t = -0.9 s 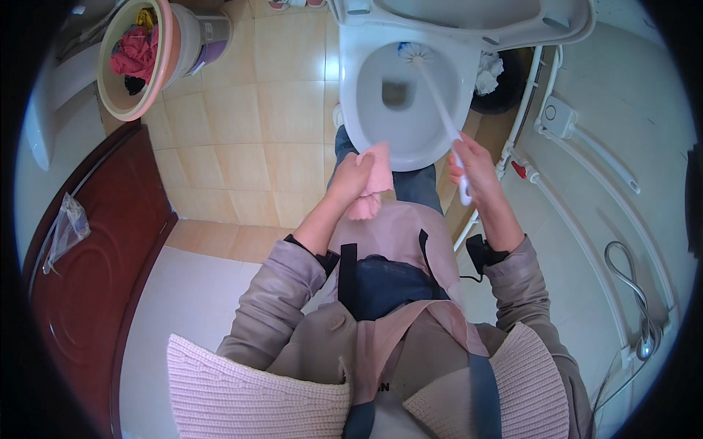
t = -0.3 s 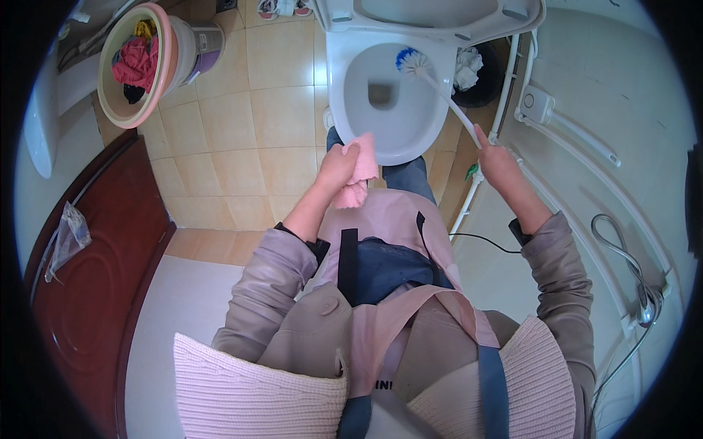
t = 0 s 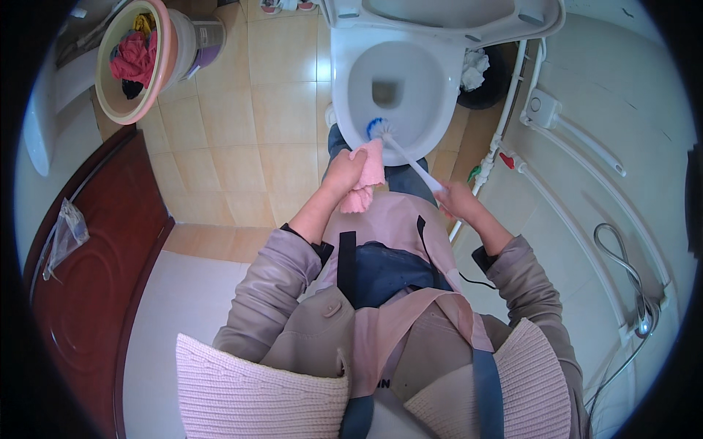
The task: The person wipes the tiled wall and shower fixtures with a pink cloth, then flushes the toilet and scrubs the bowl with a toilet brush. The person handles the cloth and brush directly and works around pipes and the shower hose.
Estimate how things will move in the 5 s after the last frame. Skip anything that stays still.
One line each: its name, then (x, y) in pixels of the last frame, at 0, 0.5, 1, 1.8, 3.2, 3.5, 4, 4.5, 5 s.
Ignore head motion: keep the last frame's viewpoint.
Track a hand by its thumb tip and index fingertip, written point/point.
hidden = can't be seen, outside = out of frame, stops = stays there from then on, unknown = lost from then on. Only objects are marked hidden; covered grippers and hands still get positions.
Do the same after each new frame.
white toilet brush: (409, 160) (402, 112) (408, 105) (448, 127) (460, 122) (415, 102) (389, 113) (448, 165) (390, 156)
pink cloth: (367, 175) (368, 177) (374, 170) (371, 168) (375, 167) (376, 160) (387, 188) (441, 229) (389, 218)
left hand: (364, 149)/(354, 162) (364, 152)/(355, 163) (370, 143)/(364, 157) (369, 140)/(360, 155) (372, 138)/(360, 147) (371, 129)/(361, 143) (397, 123)/(409, 159) (473, 189)/(461, 212) (403, 188)/(411, 165)
right hand: (438, 198)/(437, 182) (410, 124)/(409, 123) (418, 115)/(420, 113) (466, 172)/(468, 148) (480, 157)/(475, 150) (428, 124)/(424, 118) (399, 149)/(395, 141) (464, 209)/(462, 195) (412, 202)/(406, 180)

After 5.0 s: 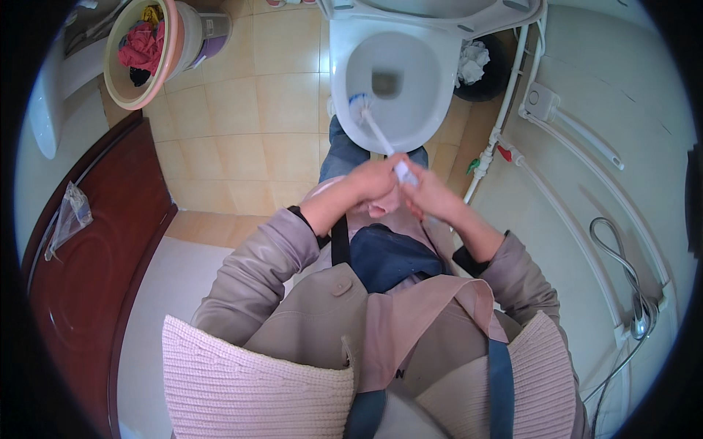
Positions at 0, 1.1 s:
white toilet brush: (383, 142) (392, 94)
pink cloth: (381, 203) (348, 124)
left hand: (395, 173)/(405, 151) (400, 142)/(404, 110)
right hand: (403, 186)/(398, 165) (402, 132)/(402, 114)

